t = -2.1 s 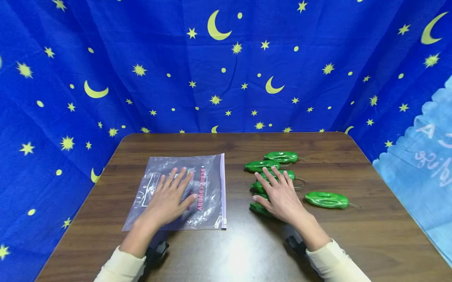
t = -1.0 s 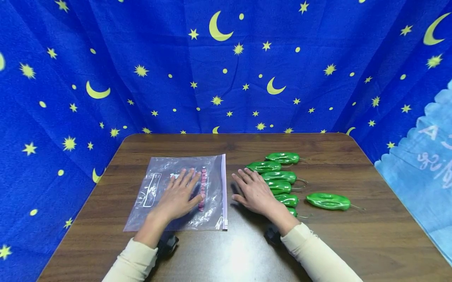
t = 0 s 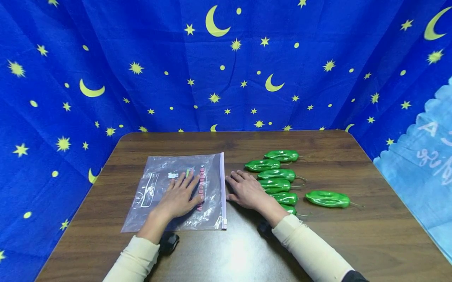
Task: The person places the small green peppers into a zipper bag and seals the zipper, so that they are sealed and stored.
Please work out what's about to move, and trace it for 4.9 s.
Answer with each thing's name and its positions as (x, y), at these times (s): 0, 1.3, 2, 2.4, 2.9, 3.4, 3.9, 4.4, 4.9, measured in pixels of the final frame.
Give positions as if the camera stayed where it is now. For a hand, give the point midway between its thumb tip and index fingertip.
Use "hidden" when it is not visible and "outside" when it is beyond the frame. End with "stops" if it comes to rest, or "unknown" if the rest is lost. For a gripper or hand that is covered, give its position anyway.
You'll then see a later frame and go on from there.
left hand: (198, 186) (198, 192) (200, 191) (203, 188) (209, 182) (213, 183) (211, 184) (208, 184) (206, 183)
right hand: (225, 187) (220, 191) (214, 189) (213, 190) (211, 191) (210, 193) (210, 193) (217, 192) (230, 187)

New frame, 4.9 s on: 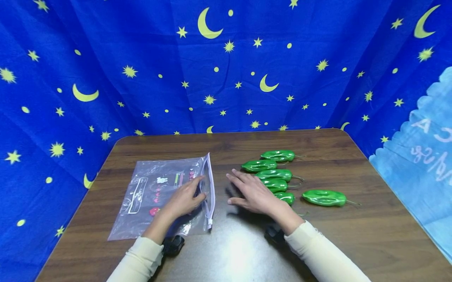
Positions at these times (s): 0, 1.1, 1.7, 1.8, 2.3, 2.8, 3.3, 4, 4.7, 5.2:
clear plastic zipper bag: (167, 196) (162, 192) (165, 188) (166, 187) (167, 185) (170, 184) stops
small green pepper: (282, 210) (282, 210) (282, 210) (282, 210) (282, 210) (282, 210) (272, 211) (272, 215) stops
left hand: (203, 185) (197, 181) (199, 179) (200, 179) (200, 177) (203, 175) stops
right hand: (226, 188) (247, 188) (261, 195) (263, 197) (272, 205) (275, 210) (275, 212) (278, 216) stops

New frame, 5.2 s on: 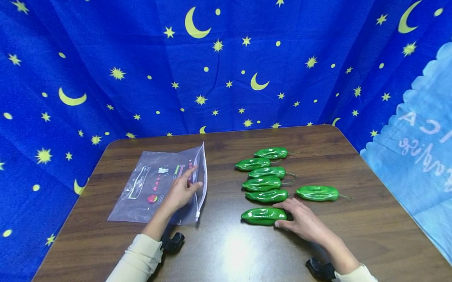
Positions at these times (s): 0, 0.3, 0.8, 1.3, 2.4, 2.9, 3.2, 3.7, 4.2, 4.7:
small green pepper: (266, 216) (264, 216) (257, 201) (246, 189) (224, 181) (220, 182) (218, 182) (214, 183) (210, 183) (206, 184)
right hand: (273, 216) (271, 215) (264, 201) (251, 189) (229, 180) (224, 181) (223, 182) (220, 183) (217, 185) (213, 186)

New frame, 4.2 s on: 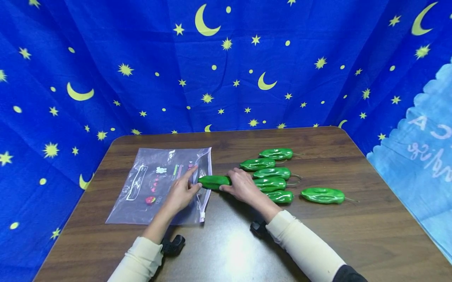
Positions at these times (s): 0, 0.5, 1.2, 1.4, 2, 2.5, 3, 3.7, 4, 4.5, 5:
small green pepper: (215, 183) (212, 183) (207, 182) (207, 182) (205, 181) stops
right hand: (222, 184) (218, 186) (213, 183) (212, 183) (210, 181) (215, 181) (229, 186) (250, 188) (259, 189) (270, 194) (278, 197)

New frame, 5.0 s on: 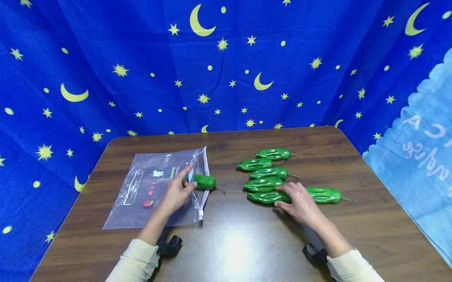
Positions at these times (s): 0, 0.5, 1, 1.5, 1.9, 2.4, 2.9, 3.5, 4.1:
small green pepper: (268, 197) (268, 199) (267, 198) (263, 195) (255, 192) (247, 192) (238, 192) (230, 189) (224, 187)
right hand: (275, 197) (275, 199) (274, 199) (267, 195) (258, 193) (249, 192) (242, 191) (235, 189) (228, 187)

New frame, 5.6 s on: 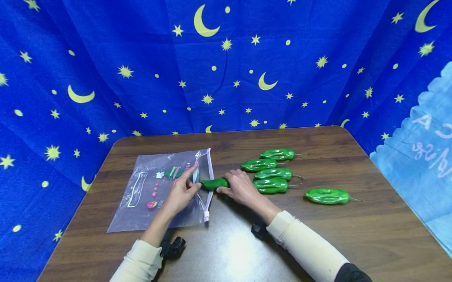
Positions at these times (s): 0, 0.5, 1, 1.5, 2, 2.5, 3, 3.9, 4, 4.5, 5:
small green pepper: (217, 184) (211, 184) (207, 183) (204, 184) stops
right hand: (219, 184) (213, 184) (209, 183) (207, 184) (211, 185) (222, 186) (233, 186) (252, 183) (255, 182) (266, 183) (273, 185)

